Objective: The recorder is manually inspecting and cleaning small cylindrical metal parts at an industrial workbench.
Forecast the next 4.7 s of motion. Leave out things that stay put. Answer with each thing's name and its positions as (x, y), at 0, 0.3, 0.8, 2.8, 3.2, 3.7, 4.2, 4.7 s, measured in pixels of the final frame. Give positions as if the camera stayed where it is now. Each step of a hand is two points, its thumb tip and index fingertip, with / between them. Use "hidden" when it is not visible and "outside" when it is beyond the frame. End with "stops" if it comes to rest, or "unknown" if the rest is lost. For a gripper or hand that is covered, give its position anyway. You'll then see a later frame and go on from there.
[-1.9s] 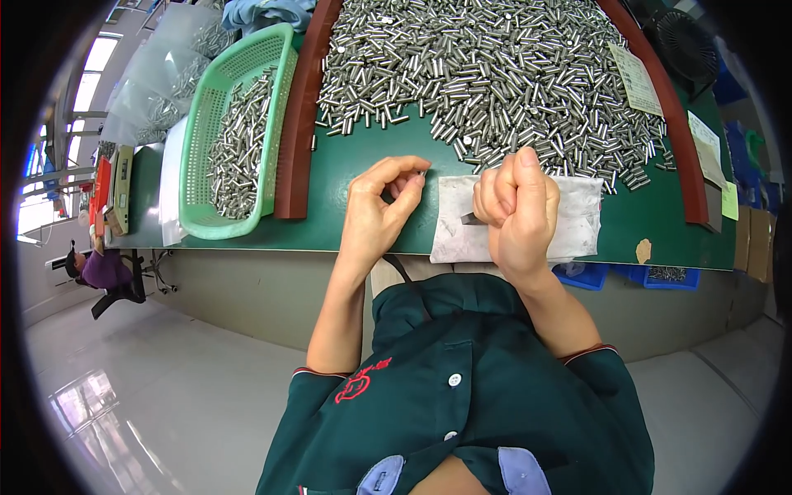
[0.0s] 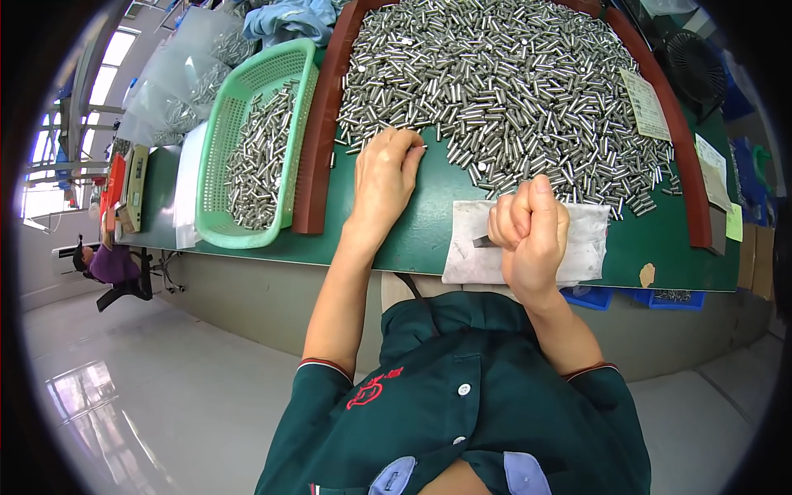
small steel pin: (422, 147) (424, 160) (417, 161) hidden (469, 241) (467, 238) (433, 210) hidden

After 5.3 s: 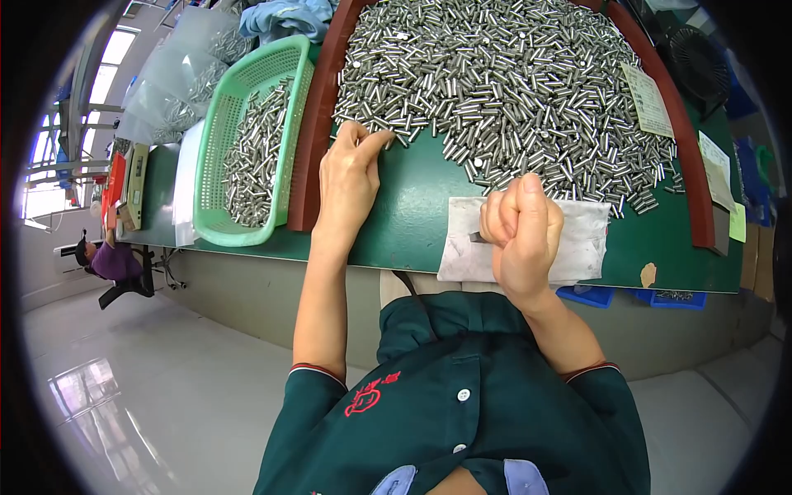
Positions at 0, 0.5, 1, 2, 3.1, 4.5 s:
small steel pin: (389, 142) (413, 173) (448, 226) (460, 238) (421, 207) hidden
left hand: (376, 150)/(383, 139) (402, 182)/(396, 177) (436, 231)/(434, 225) (450, 243)/(447, 238) (414, 211)/(422, 202) (399, 151)/(385, 152)

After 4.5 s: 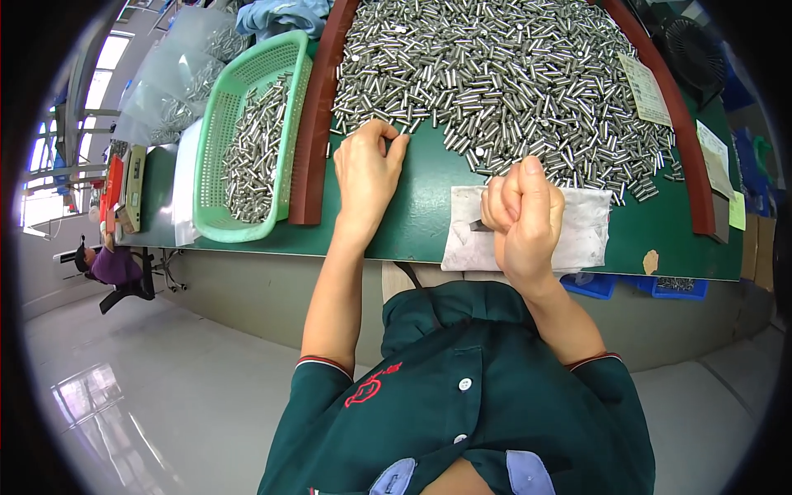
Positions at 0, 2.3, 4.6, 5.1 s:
small steel pin: (403, 131) (462, 223) hidden hidden
left hand: (401, 142)/(387, 144) (449, 227)/(445, 224) (258, 145)/(244, 136) (411, 136)/(406, 132)
right hand: (526, 161)/(518, 216) (544, 155)/(529, 208) (530, 162)/(519, 216) (533, 162)/(521, 216)

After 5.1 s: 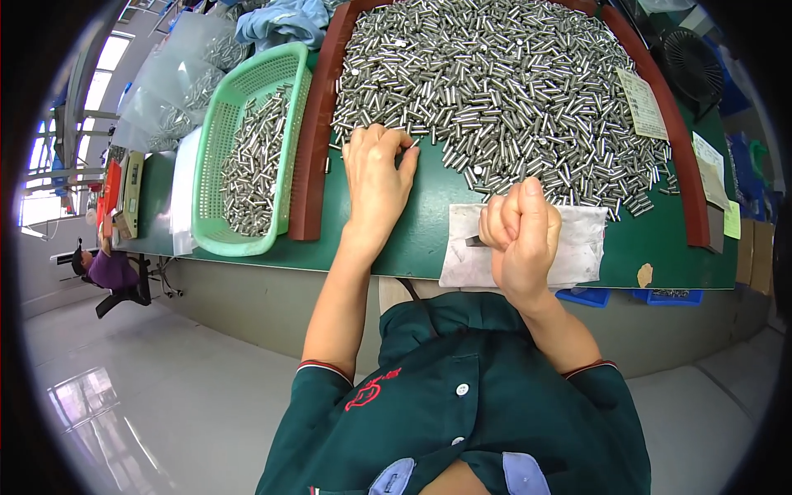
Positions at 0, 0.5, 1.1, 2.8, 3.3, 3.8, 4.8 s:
small steel pin: (415, 142) (417, 159) (412, 167) (403, 172) hidden hidden hidden
left hand: (408, 152)/(403, 149) (410, 168)/(405, 164) (399, 174)/(397, 170) (385, 169)/(386, 157) (411, 172)/(413, 157) (428, 171)/(425, 165) (410, 143)/(405, 140)

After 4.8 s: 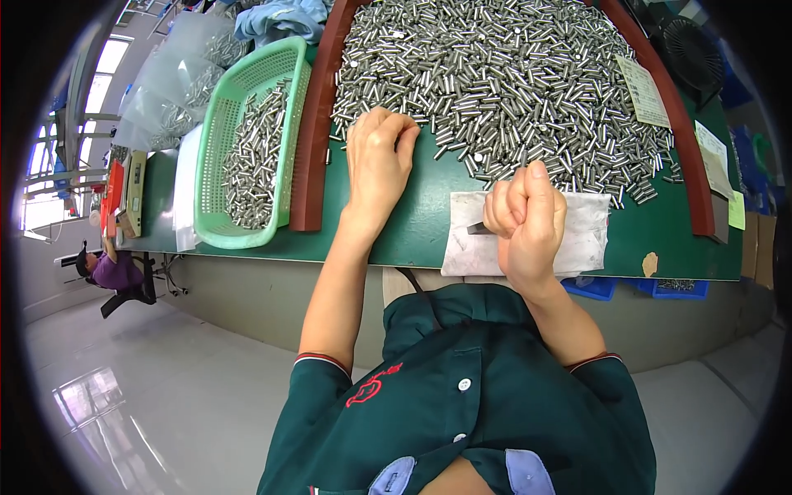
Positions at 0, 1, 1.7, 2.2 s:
left hand: (410, 133)/(405, 131) (436, 25)/(430, 26) outside outside

